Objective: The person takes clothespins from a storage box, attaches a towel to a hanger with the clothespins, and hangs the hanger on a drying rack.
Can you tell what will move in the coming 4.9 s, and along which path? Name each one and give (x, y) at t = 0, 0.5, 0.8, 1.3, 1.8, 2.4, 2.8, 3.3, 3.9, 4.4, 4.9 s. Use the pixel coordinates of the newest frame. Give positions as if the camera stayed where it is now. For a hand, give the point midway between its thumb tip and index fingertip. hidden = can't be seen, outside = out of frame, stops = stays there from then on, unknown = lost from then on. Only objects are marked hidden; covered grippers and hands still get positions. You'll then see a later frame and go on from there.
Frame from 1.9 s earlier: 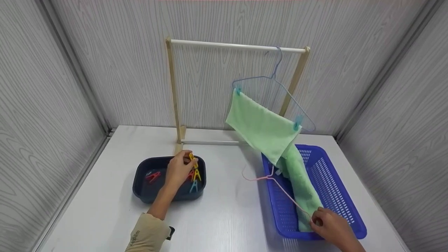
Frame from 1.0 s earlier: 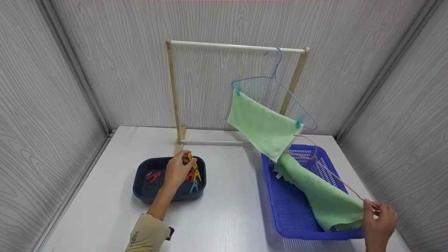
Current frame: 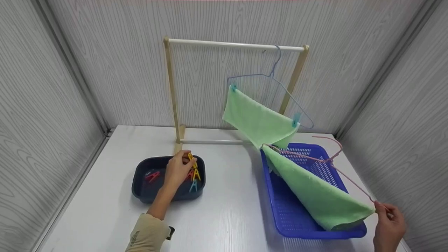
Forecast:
pink wire hanger: (330, 161) (324, 147) (324, 136) (316, 125) (300, 121) (291, 118) (288, 120) (285, 120) (280, 121) (278, 123) (276, 123)
light green towel: (316, 193) (312, 186) (306, 175) (290, 164) (277, 161) (271, 160) (268, 161) (266, 162) (263, 164) stops
yellow clothespin: (192, 160) (192, 158) (192, 157) (192, 153) (192, 149) (192, 145) (194, 143) (198, 143) (203, 142) stops
left hand: (191, 152) (191, 150) (190, 149) (190, 147) (191, 142) (188, 139) (188, 138) (192, 138) (197, 138) stops
right hand: (373, 198) (373, 182) (373, 172) (364, 156) (347, 148) (339, 145) (335, 146) (332, 146) (329, 145) stops

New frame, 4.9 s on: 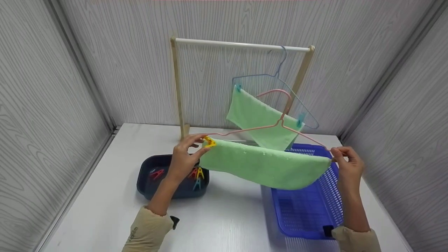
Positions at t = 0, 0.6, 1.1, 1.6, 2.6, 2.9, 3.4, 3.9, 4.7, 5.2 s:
pink wire hanger: (281, 123) (281, 124) (279, 129) (279, 133) (281, 131) (278, 128) (278, 127) (285, 124) (291, 120) (290, 120)
yellow clothespin: (210, 143) (208, 142) (207, 144) (208, 148) (208, 142) (206, 141) (206, 142) (212, 139) (219, 130) (218, 131)
left hand: (205, 138) (204, 138) (202, 139) (205, 143) (206, 137) (204, 137) (204, 137) (199, 137) (193, 171) (191, 180)

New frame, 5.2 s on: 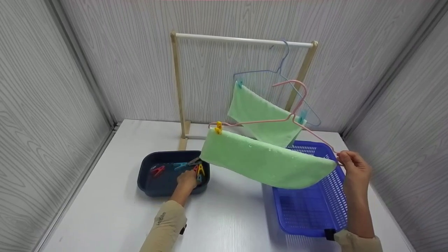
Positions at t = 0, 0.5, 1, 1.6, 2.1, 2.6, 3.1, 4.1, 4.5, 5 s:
pink wire hanger: (292, 118) (291, 117) (290, 118) (288, 118) (287, 118) (287, 118) (286, 118) (281, 119) stops
yellow clothespin: (218, 128) (218, 128) (217, 129) (215, 130) (215, 130) (215, 129) (214, 130) (210, 132) stops
light blue clothespin: (199, 178) (199, 177) (198, 175) (192, 168) (196, 158) (197, 159) (203, 159) (224, 156) (229, 156) (232, 156)
left hand: (192, 177) (195, 176) (191, 173) (188, 162) (191, 153) (193, 150) (199, 149) (220, 148) (224, 148) (229, 147)
right hand: (337, 149) (337, 149) (336, 149) (334, 149) (332, 149) (333, 148) (333, 149) (329, 148) stops

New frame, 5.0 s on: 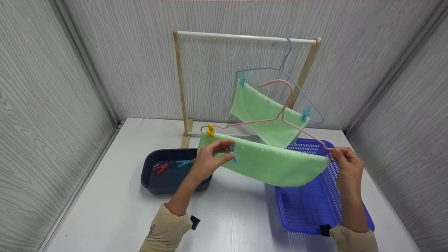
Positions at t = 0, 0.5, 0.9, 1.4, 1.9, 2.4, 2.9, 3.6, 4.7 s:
pink wire hanger: (281, 117) (281, 117) (280, 117) (281, 117) (280, 117) (280, 118) (280, 118) (277, 116) (272, 110)
light blue clothespin: (234, 154) (238, 154) (243, 154) (245, 151) (247, 151) (251, 153) (254, 153) (257, 153) (257, 148)
left hand: (231, 145) (236, 146) (239, 146) (243, 143) (245, 144) (249, 145) (253, 146) (256, 146) (256, 141)
right hand: (330, 145) (329, 145) (329, 145) (329, 145) (329, 145) (329, 146) (329, 146) (328, 143) (324, 135)

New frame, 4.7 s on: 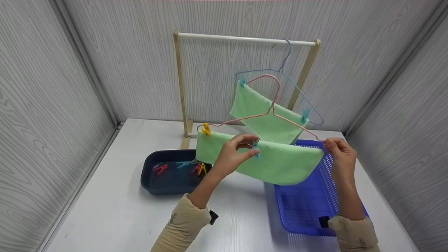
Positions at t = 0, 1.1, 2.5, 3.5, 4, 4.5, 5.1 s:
pink wire hanger: (272, 111) (269, 113) (266, 115) (264, 117) stops
light green towel: (261, 162) (260, 164) (259, 167) (261, 173) (264, 174) (240, 161) (240, 162)
yellow clothespin: (206, 130) (204, 132) (201, 135) (200, 137) (200, 138) stops
light blue clothespin: (257, 149) (263, 148) (273, 148) (279, 150) (282, 151) (284, 152) (286, 152)
left hand: (255, 142) (261, 141) (272, 143) (279, 146) (281, 147) (284, 148) (286, 148)

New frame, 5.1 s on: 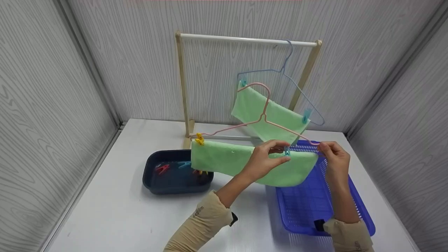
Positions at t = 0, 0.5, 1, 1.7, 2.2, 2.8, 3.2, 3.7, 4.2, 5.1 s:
pink wire hanger: (264, 118) (263, 118) (261, 117) (261, 118) (261, 118) (261, 118) (260, 118) (259, 120) (258, 120) (255, 122)
yellow clothespin: (199, 139) (198, 139) (197, 137) (197, 138) (196, 138) (195, 139) (195, 139) (195, 140) (193, 141) (191, 144)
light blue clothespin: (287, 152) (288, 151) (289, 151) (292, 150) (295, 151) (297, 151) (299, 151) (301, 151) (304, 152) (305, 155)
left hand: (287, 148) (287, 148) (288, 147) (291, 146) (293, 146) (294, 146) (295, 145) (297, 146) stops

